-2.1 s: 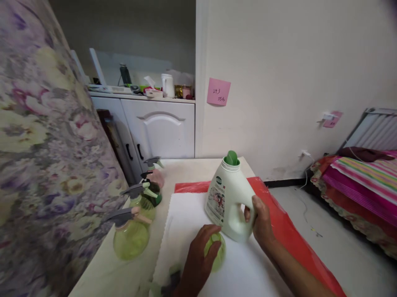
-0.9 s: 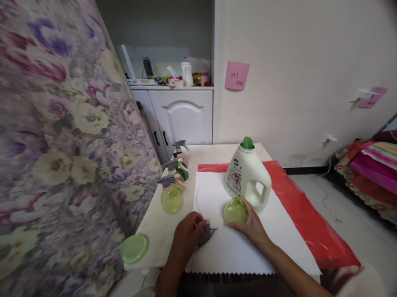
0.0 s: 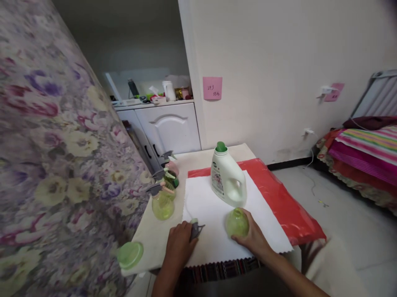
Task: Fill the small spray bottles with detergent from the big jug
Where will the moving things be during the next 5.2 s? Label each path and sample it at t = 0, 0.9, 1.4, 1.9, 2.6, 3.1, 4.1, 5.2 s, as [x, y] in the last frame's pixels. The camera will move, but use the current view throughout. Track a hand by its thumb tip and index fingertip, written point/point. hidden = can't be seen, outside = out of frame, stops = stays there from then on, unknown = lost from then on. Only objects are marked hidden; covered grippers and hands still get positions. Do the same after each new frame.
grey spray head with green trigger: [195, 229] [236, 259] [233, 264] [222, 272] [218, 259] [234, 228] [241, 196] [241, 201]
left hand: [193, 238]/[193, 233] [232, 274]/[232, 260] [227, 289]/[212, 266] [227, 275]/[223, 271] [223, 272]/[217, 271] [232, 238]/[229, 244] [242, 205]/[242, 200] [243, 209]/[239, 199]
right hand: [234, 236]/[238, 210] [237, 268]/[232, 262] [242, 260]/[238, 259] [241, 274]/[230, 264] [260, 230]/[255, 230] [255, 235]/[248, 213] [244, 239]/[238, 210] [244, 239]/[238, 210]

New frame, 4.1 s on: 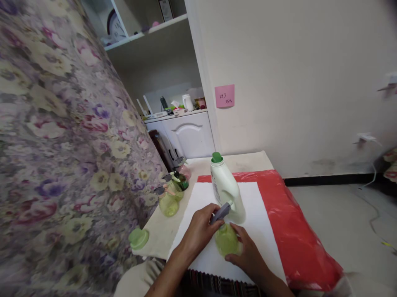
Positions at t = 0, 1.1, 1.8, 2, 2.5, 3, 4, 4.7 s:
grey spray head with green trigger: [221, 213] [222, 217] [222, 218] [222, 219] [223, 222] [224, 223] [225, 220] [223, 222]
left hand: [222, 222]/[224, 216] [223, 227]/[223, 215] [223, 228]/[223, 215] [223, 229]/[223, 217] [225, 231]/[225, 219] [226, 233]/[225, 221] [227, 230]/[227, 220] [226, 231]/[227, 226]

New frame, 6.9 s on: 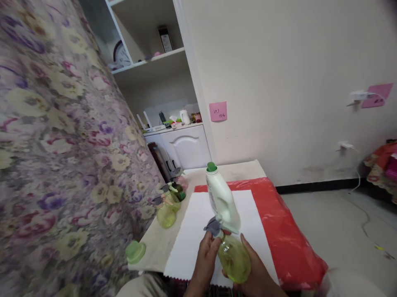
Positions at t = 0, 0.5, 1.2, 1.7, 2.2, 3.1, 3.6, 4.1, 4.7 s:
round yellow-green spray bottle: [234, 258] [233, 262] [230, 256] [229, 257] [230, 259] [230, 263] [234, 265] [235, 271] [235, 262]
grey spray head with green trigger: [214, 225] [214, 227] [210, 227] [208, 226] [210, 228] [210, 228] [217, 231] [218, 234] [224, 226]
left hand: [219, 236]/[222, 237] [219, 238]/[224, 232] [214, 239]/[214, 232] [214, 237]/[216, 230] [217, 239]/[219, 231] [217, 234]/[220, 231] [222, 238]/[224, 236] [224, 244]/[226, 242] [238, 275]/[229, 234]
right hand: [240, 235]/[223, 245] [238, 239]/[220, 264] [236, 236]/[217, 250] [236, 241]/[222, 257] unknown

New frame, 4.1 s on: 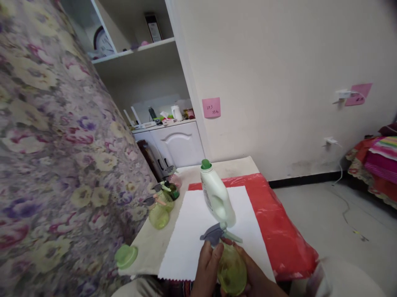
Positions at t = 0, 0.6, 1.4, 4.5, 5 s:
round yellow-green spray bottle: [231, 269] [231, 259] [228, 247] [253, 177] [253, 177]
grey spray head with green trigger: [215, 233] [221, 225] [207, 223] [251, 162] [251, 162]
left hand: [221, 243]/[222, 240] [235, 273]/[225, 232] [232, 256]/[217, 229] unknown

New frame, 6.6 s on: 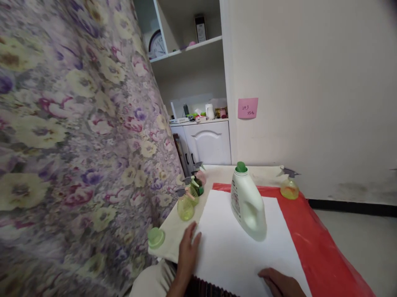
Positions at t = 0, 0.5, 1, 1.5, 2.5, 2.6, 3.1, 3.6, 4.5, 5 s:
ribbed yellow-green spray bottle: [185, 208] [186, 206] [203, 229] [263, 272] [266, 288] [266, 286] [263, 279] [266, 282] [268, 285] [268, 285]
grey spray head with peach trigger: [183, 192] [182, 192] [195, 207] [247, 230] [250, 232] [246, 231] [246, 230] [249, 230] [246, 233] [246, 230]
left hand: [199, 233]/[196, 224] [191, 205]/[181, 199] [208, 227]/[199, 216] [270, 274]/[254, 245] [255, 245]/[259, 248] [255, 244]/[258, 247] [253, 244]/[253, 238] [254, 245]/[255, 239] [255, 246]/[259, 242] [258, 241]/[258, 237]

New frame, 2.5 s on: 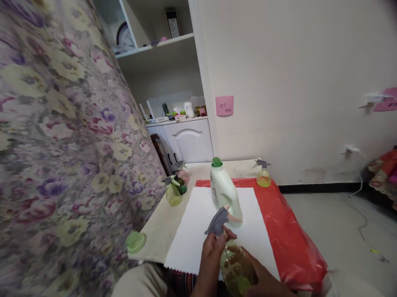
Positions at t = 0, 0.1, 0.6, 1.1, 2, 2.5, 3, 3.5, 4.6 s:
ribbed yellow-green spray bottle: [236, 269] [237, 267] [236, 261] [238, 262] [240, 266] [240, 266] [240, 262] [234, 260] [234, 255]
grey spray head with peach trigger: [218, 222] [216, 222] [217, 221] [218, 221] [215, 224] [215, 221] [214, 219] [188, 211] [181, 207]
left hand: [224, 233]/[230, 235] [225, 233]/[229, 235] [223, 233]/[225, 228] [223, 234]/[226, 228] [224, 234]/[230, 231] [226, 229]/[229, 226] [226, 224]/[224, 222] [199, 214]/[199, 208] [186, 213]/[187, 209]
right hand: outside/[228, 249] outside/[227, 247] outside/[228, 242] outside/[230, 242] outside/[231, 241] outside/[230, 242] outside/[231, 240] outside/[231, 244] [238, 290]/[233, 241]

